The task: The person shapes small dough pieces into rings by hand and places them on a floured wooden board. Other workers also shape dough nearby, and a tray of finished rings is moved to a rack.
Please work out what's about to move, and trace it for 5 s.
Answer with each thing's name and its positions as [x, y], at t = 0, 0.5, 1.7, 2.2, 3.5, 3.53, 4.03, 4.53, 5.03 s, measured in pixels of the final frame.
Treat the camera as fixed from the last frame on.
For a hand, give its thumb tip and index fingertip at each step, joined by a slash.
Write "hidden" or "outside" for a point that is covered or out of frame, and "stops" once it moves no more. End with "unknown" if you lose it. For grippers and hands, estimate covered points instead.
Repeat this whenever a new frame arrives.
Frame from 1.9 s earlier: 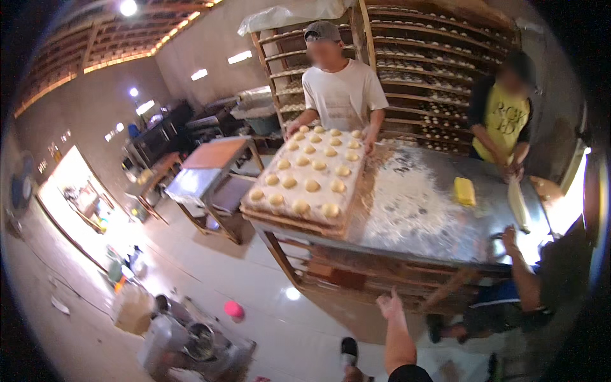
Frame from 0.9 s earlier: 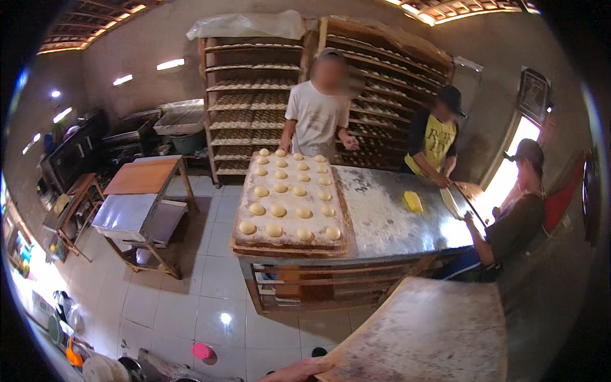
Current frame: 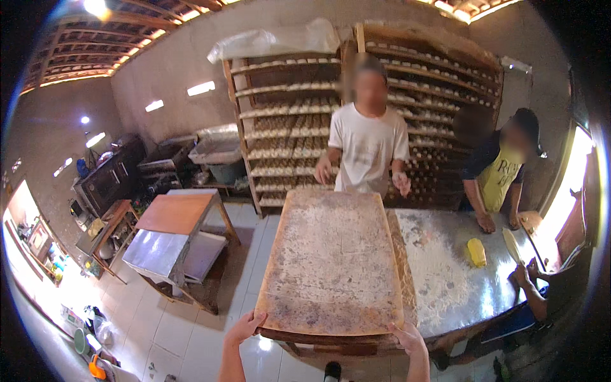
large wooden pressing board: [331, 263] [332, 262] [407, 322] outside hidden hidden hidden hidden hidden
small dough piece: [382, 321] [382, 321] [382, 321] [382, 321] [382, 321] [382, 321] [419, 300] [433, 291] [432, 299]
small dough piece: [347, 323] [347, 323] [347, 323] [347, 323] [347, 323] [347, 323] [385, 308] [412, 299] [417, 296]
left hand: [264, 313]/[265, 319] [315, 290]/[314, 271] [306, 360]/[294, 361] outside [312, 359]/[303, 357] [318, 352]/[308, 351] [388, 311]/[378, 309] [410, 282]/[405, 269] [429, 300]/[420, 300]
right hand: [389, 324]/[390, 328] [343, 281]/[353, 260] outside outside [401, 349]/[397, 344] [392, 343]/[390, 335] [417, 305]/[415, 295] [431, 271]/[430, 260] [436, 298]/[439, 289]

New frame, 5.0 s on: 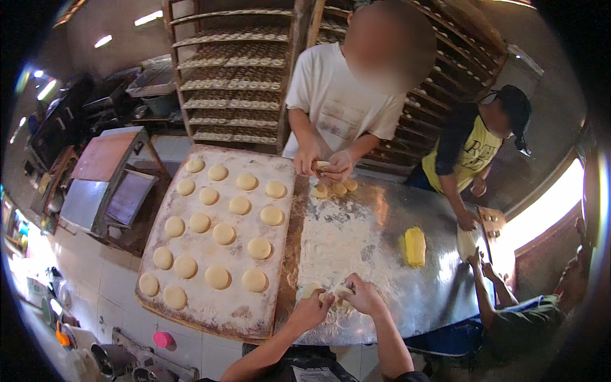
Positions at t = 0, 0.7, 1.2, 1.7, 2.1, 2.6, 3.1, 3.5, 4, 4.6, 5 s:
small dough piece: [341, 292] [310, 294] [324, 298] [346, 320] [326, 322] [281, 323] [260, 321] [246, 319] stops
small dough piece: [217, 277] [217, 277] [217, 277] [217, 277] [217, 277] [217, 277] [217, 277] [217, 277] [220, 277] [313, 293] hidden
small dough piece: [254, 280] [254, 280] [254, 280] [254, 280] [254, 280] [254, 280] [254, 280] [254, 280] [251, 280] [345, 265] [352, 284]
left hand: [330, 299]/[322, 294] [300, 292]/[304, 277] [326, 298]/[321, 292] [332, 310]/[330, 307] [309, 314]/[302, 304] [273, 312]/[267, 301] [245, 292]/[236, 278] [245, 317]/[225, 291] [225, 278]/[215, 269] [322, 267]/[321, 257] [351, 291]/[344, 280]
right hand: [342, 297]/[350, 286] [315, 295]/[320, 273] [345, 289]/[327, 284] [370, 300]/[337, 282] [329, 316]/[314, 292] [280, 316]/[281, 291] [266, 295]/[265, 282] [254, 313]/[264, 283] [257, 284]/[264, 271] [343, 270]/[349, 257] [350, 276]/[353, 260]

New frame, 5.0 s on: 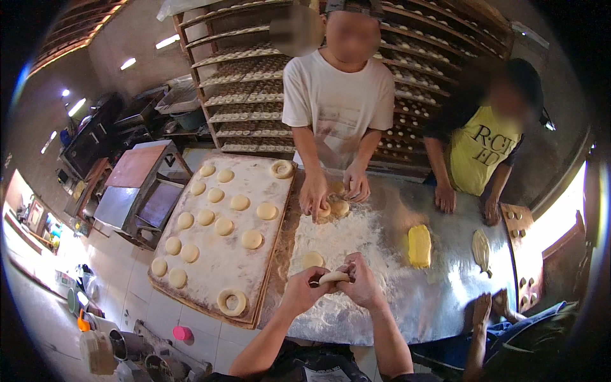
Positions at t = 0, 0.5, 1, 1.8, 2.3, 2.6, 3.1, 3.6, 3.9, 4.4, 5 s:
small dough piece: hidden hidden hidden hidden [295, 283] [295, 283] [305, 283] [307, 285] [309, 293] [277, 301] [242, 294]
small dough piece: [333, 278] [303, 283] [260, 279] [239, 276] [234, 267] [243, 268] stops
left hand: [333, 285]/[328, 274] [296, 279]/[294, 261] [264, 274]/[266, 268] [245, 260]/[249, 255] [243, 239]/[237, 227] [249, 269]/[241, 245] [246, 268]/[235, 246] [304, 293]/[301, 286] [310, 299]/[306, 284] [274, 295]/[273, 277] [238, 281]/[241, 276]
right hand: [336, 270]/[343, 255] [318, 274]/[316, 254] [280, 269]/[281, 251] [279, 273]/[263, 248] [262, 245]/[284, 232] [261, 272]/[273, 241] [294, 278]/[310, 261] [311, 293]/[320, 271] [312, 281]/[323, 258] [301, 281]/[293, 266] [271, 278]/[247, 261]

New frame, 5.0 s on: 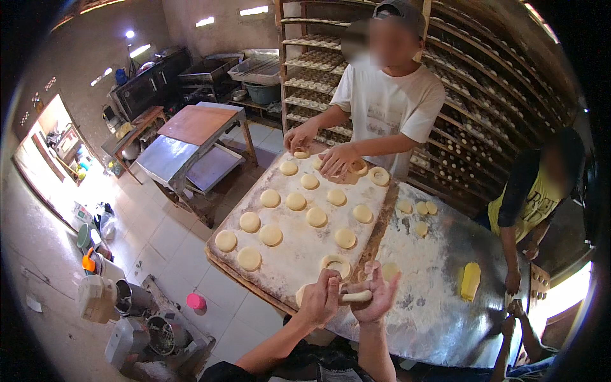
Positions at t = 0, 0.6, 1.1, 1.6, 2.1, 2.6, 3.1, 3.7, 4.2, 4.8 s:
small dough piece: [389, 272] [389, 272] [389, 272] [389, 272] [389, 275] [404, 290] [408, 299] [380, 301] [329, 290] [298, 276]
small dough piece: [356, 296] [311, 260] [313, 245] [302, 252] stops
left hand: [338, 279]/[337, 275] [309, 252]/[309, 243] [307, 219]/[302, 217] [298, 255]/[291, 225] [350, 269]/[346, 255] [402, 298]/[399, 286] [400, 290]/[398, 269] [363, 284]/[363, 277] [315, 275]/[316, 265] [286, 256]/[287, 252]
right hand: [388, 284]/[357, 263] [317, 258]/[328, 235] [329, 218]/[331, 216] [307, 255]/[329, 227] [386, 275]/[395, 269] [418, 278]/[418, 270] [418, 286]/[415, 270] [388, 282]/[379, 260] [361, 273]/[337, 251] [310, 250]/[303, 246]

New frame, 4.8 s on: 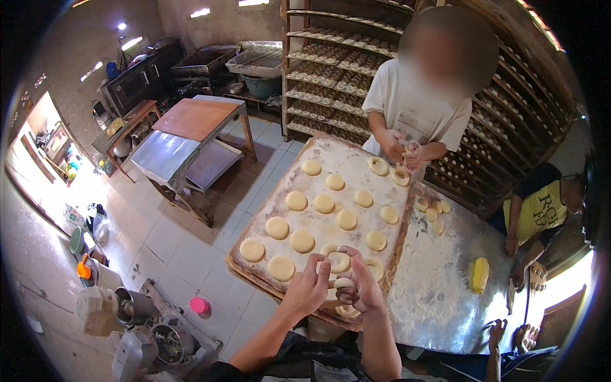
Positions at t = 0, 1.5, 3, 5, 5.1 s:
small dough piece: [344, 285] [321, 289] stops
small dough piece: [281, 267] [287, 270] hidden [406, 284] [406, 284]
small dough piece: [302, 241] [314, 245] [438, 292] [304, 239] [303, 241]
left hand: [328, 264]/[323, 260] [291, 268]/[286, 260] [431, 294]/[433, 284] [295, 220]/[279, 204] [296, 226]/[281, 207]
right hand: [354, 257]/[341, 252] [322, 246]/[326, 232] [429, 282]/[442, 262] [309, 220]/[328, 200] [308, 225]/[326, 202]

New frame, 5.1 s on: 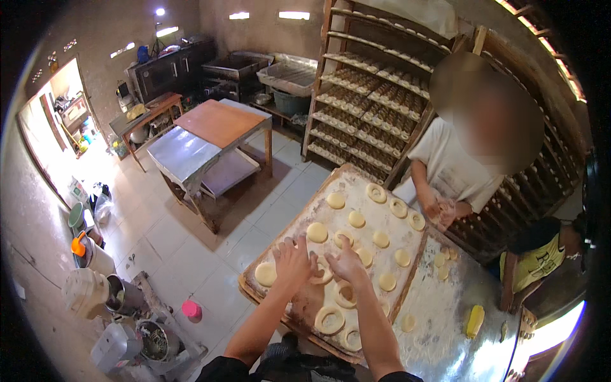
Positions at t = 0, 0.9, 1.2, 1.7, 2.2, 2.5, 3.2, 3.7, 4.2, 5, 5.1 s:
small dough piece: [265, 273] [271, 272] [326, 270] [402, 318] hidden hidden hidden [409, 319] stops
small dough piece: hidden [288, 255] [394, 277] [427, 313] [443, 320] [434, 315] [401, 315] [361, 291] [326, 292] [301, 294] [301, 295]
left hand: [313, 254]/[302, 233] [269, 272]/[259, 264] [327, 283]/[324, 272] [409, 300]/[413, 291] [438, 323]/[435, 316] [425, 316]/[431, 306] [385, 299]/[382, 293] [347, 276]/[346, 274] [314, 265]/[304, 260] [293, 295]/[279, 268] [296, 292]/[283, 269]
right hand: [325, 254]/[344, 234] [283, 247]/[290, 237] [393, 274]/[395, 260] [428, 312]/[436, 306] [436, 323]/[446, 311] [427, 316]/[437, 297] [424, 299]/[402, 274] [365, 278]/[353, 264] [325, 262]/[320, 250] [318, 295]/[328, 274] [356, 297]/[365, 283]

